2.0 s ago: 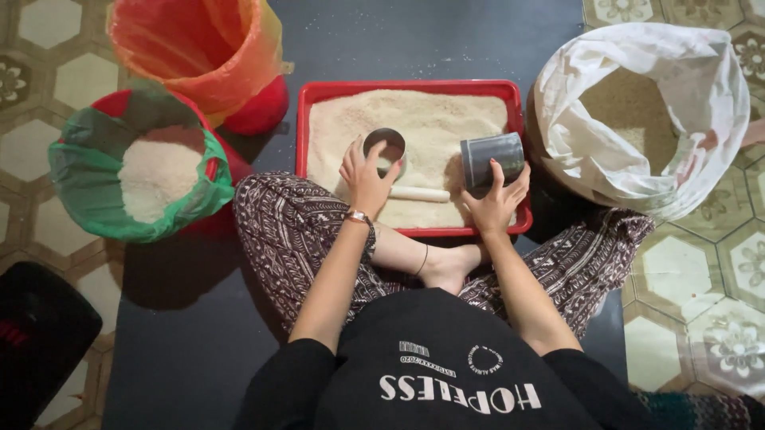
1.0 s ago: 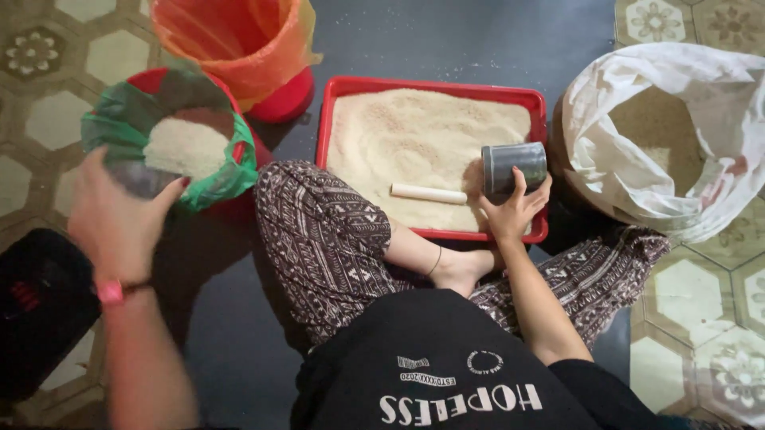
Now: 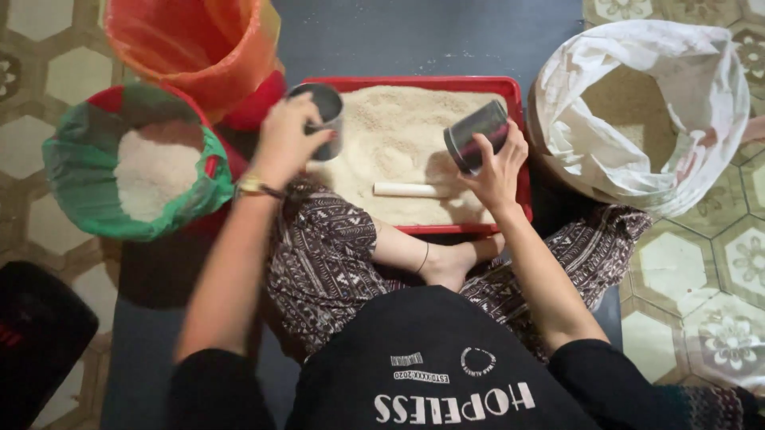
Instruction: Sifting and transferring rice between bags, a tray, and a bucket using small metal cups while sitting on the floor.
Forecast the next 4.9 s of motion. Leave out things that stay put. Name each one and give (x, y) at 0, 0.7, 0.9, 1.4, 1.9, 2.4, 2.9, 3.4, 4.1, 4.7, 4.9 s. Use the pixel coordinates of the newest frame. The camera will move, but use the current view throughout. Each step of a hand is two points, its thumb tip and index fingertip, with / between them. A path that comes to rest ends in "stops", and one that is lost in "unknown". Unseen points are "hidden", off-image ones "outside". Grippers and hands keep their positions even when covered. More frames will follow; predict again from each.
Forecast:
small metal measuring cup: (317, 117) (387, 153) (378, 149) (401, 149) (400, 149) (398, 153) (398, 153) (395, 152) (166, 190) (148, 186) (109, 189)
large metal scoop can: (478, 135) (447, 150) (464, 129) (449, 109) (473, 135) (482, 154) stops
short white plastic pipe: (412, 190) (412, 190) (412, 190) (412, 190) (412, 190) (412, 195) (401, 129) (411, 196) stops
left hand: (328, 132)/(318, 127) (389, 155)/(385, 148) (391, 158)/(388, 155) (410, 167)/(410, 164) (417, 181)/(417, 174) (408, 200)/(407, 186) (393, 140)/(388, 128) (406, 177)/(402, 162) (184, 205)/(125, 210) (181, 203)/(113, 160) (133, 205)/(91, 169)
right hand: (458, 165)/(478, 133) (421, 162)/(457, 132) (448, 143)/(488, 118) (421, 147)/(456, 101) (447, 165)/(480, 132) (470, 190)/(511, 154) (467, 190)/(508, 156) (468, 189)/(508, 156) (473, 188)/(512, 155) stops

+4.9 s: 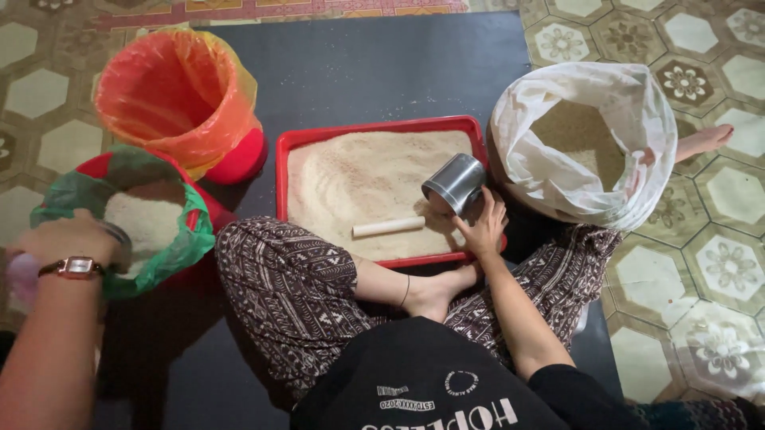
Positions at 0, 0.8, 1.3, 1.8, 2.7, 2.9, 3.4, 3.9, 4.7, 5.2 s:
small metal measuring cup: (96, 251) (337, 183) (362, 196) (351, 187) (373, 195) (370, 196) (370, 198) (370, 198) (363, 202) (81, 329)
large metal scoop can: (454, 184) (449, 180) (421, 182) (419, 172) (440, 173) (447, 190) stops
short white plastic pipe: (388, 227) (388, 227) (388, 227) (388, 227) (388, 227) (388, 227) (388, 238) (349, 184) (388, 234) (388, 234)
left hand: (119, 264)/(78, 232) (359, 191)/(333, 176) (380, 207)/(372, 208) (365, 202)/(367, 198) (386, 214)/(382, 214) (391, 215)/(386, 207) (395, 241)/(389, 228) (357, 190)/(347, 179) (378, 215)/(360, 211) (104, 325)/(21, 351)
right hand: (452, 218)/(485, 185) (441, 210)/(453, 170) (404, 209)/(427, 167) (410, 179)/(451, 161) (420, 186)/(464, 159) (430, 219)/(461, 185) (431, 225)/(464, 193) stops

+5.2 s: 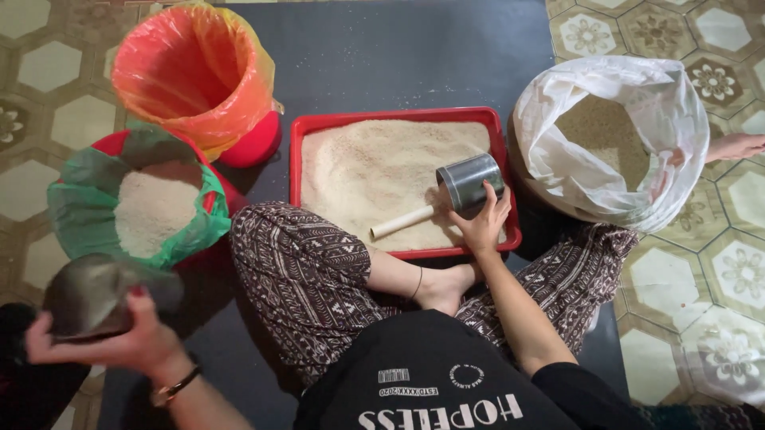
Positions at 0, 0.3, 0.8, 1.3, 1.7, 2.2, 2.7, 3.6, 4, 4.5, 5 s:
small metal measuring cup: (108, 296) (107, 276) (67, 213) (228, 161) (351, 156) (372, 174) (388, 173) (386, 177) (386, 177) (386, 175) (367, 176)
large metal scoop can: (470, 183) (470, 182) (470, 179) (462, 173) (464, 138) (434, 170) (433, 133) (468, 180) stops
short white plastic pipe: (404, 221) (404, 221) (404, 221) (404, 221) (404, 221) (404, 221) (404, 221) (404, 208) (372, 157) (405, 212) (405, 212)
left hand: (130, 293)/(53, 314) (139, 257)/(61, 264) (100, 202)/(87, 185) (252, 183)/(229, 130) (358, 157)/(351, 155) (378, 179)/(377, 178) (401, 193)/(396, 191) (398, 208)/(396, 201) (369, 173)/(360, 160) (393, 190)/(395, 182) (387, 188)/(362, 188)
right hand: (451, 214)/(486, 180) (451, 214)/(486, 181) (453, 210)/(487, 177) (446, 207)/(473, 168) (451, 176)/(459, 134) (422, 173)/(456, 154) (414, 166)/(449, 125) (443, 206)/(481, 180) stops

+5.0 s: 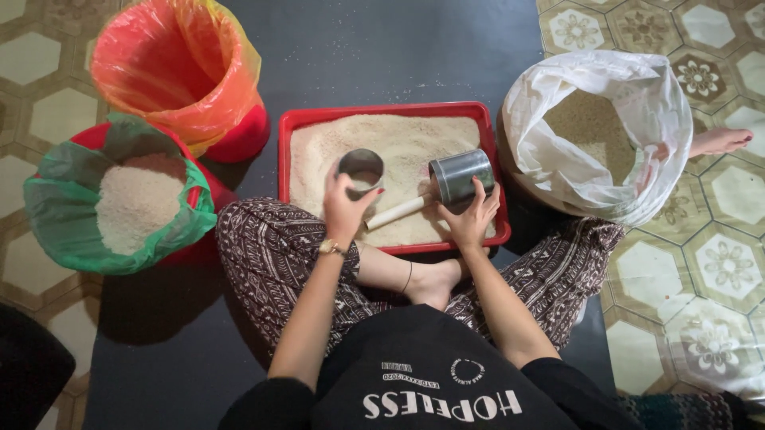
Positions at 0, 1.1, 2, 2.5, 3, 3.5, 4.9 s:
small metal measuring cup: (360, 174) (124, 229) (315, 154) (352, 179) (354, 180) (355, 175) (364, 173)
large metal scoop can: (461, 177) (463, 176) (463, 177) (464, 179) (464, 179) (466, 175) (423, 163)
left hand: (380, 187)/(354, 187) (152, 249)/(93, 198) (329, 167)/(312, 153) (366, 192)/(367, 190) (371, 193)/(368, 188) (375, 193)/(368, 183) (371, 177)/(364, 167)
right hand: (435, 204)/(474, 177) (441, 206)/(476, 176) (438, 204)/(476, 177) (437, 206)/(476, 178) (441, 206)/(478, 178) (441, 203)/(478, 177) (402, 183)/(433, 151)

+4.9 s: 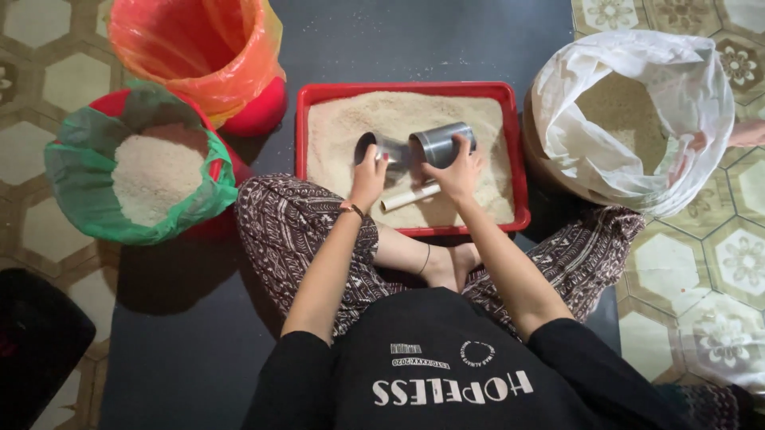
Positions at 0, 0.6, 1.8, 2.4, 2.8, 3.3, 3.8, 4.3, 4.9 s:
small metal measuring cup: (381, 153) (396, 153) (403, 155) (403, 155) (403, 155) (422, 167) (443, 170) (438, 169) (438, 163)
large metal scoop can: (442, 146) (440, 111) (485, 161) stops
short white plastic pipe: (412, 196) (412, 196) (414, 193) (419, 189) (388, 133) (404, 150) (448, 162) (393, 196) (393, 196)
left hand: (387, 158)/(381, 147) (407, 170)/(406, 169) (419, 198)/(416, 190) (418, 192)/(420, 186) (381, 154)/(381, 138) (393, 167)/(397, 153) (430, 175)/(440, 164) (420, 187)/(438, 164) (437, 177)/(473, 147)
right hand: (419, 165)/(453, 133) (418, 152)/(456, 104) (456, 188)/(496, 162) stops

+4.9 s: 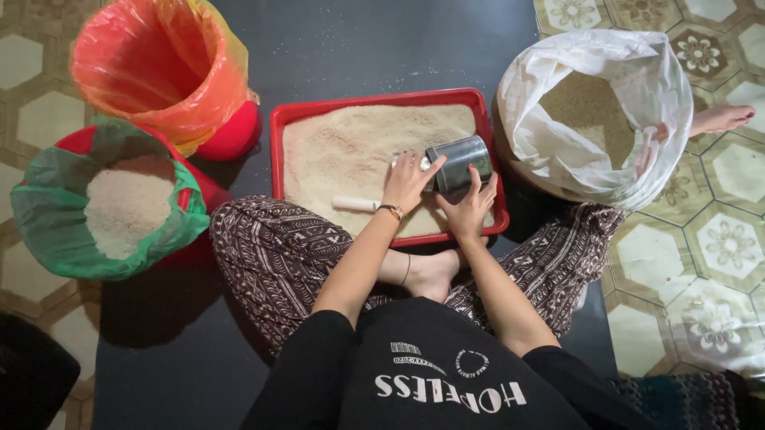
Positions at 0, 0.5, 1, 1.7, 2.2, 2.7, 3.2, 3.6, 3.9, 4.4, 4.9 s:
small metal measuring cup: (414, 171) (379, 158) (99, 269) (101, 250) (73, 233) (105, 177) (355, 154) (344, 164) (338, 152) (351, 165) (362, 157)
large metal scoop can: (460, 165) (459, 165) (457, 164) (458, 166) (459, 166) (460, 165) (460, 165) (461, 164) (440, 148) (432, 147) (432, 132)
left hand: (414, 184)/(445, 152) (394, 175)/(369, 138) (128, 271)/(17, 292) (143, 250)/(59, 220) (108, 229)/(82, 220) (161, 192)/(111, 144) (376, 169)/(346, 144) (366, 173)/(358, 173) (340, 155)/(334, 153) (352, 165)/(342, 154) (379, 175)/(377, 171)
right hand: (435, 195)/(471, 166) (435, 193)/(471, 164) (435, 196)/(471, 164) (435, 197)/(470, 166) (436, 197)/(471, 166) (437, 197)/(472, 166) (437, 195)/(473, 166) (437, 194)/(472, 164) (431, 187)/(437, 141) (409, 174)/(436, 137) (424, 138)/(465, 129)

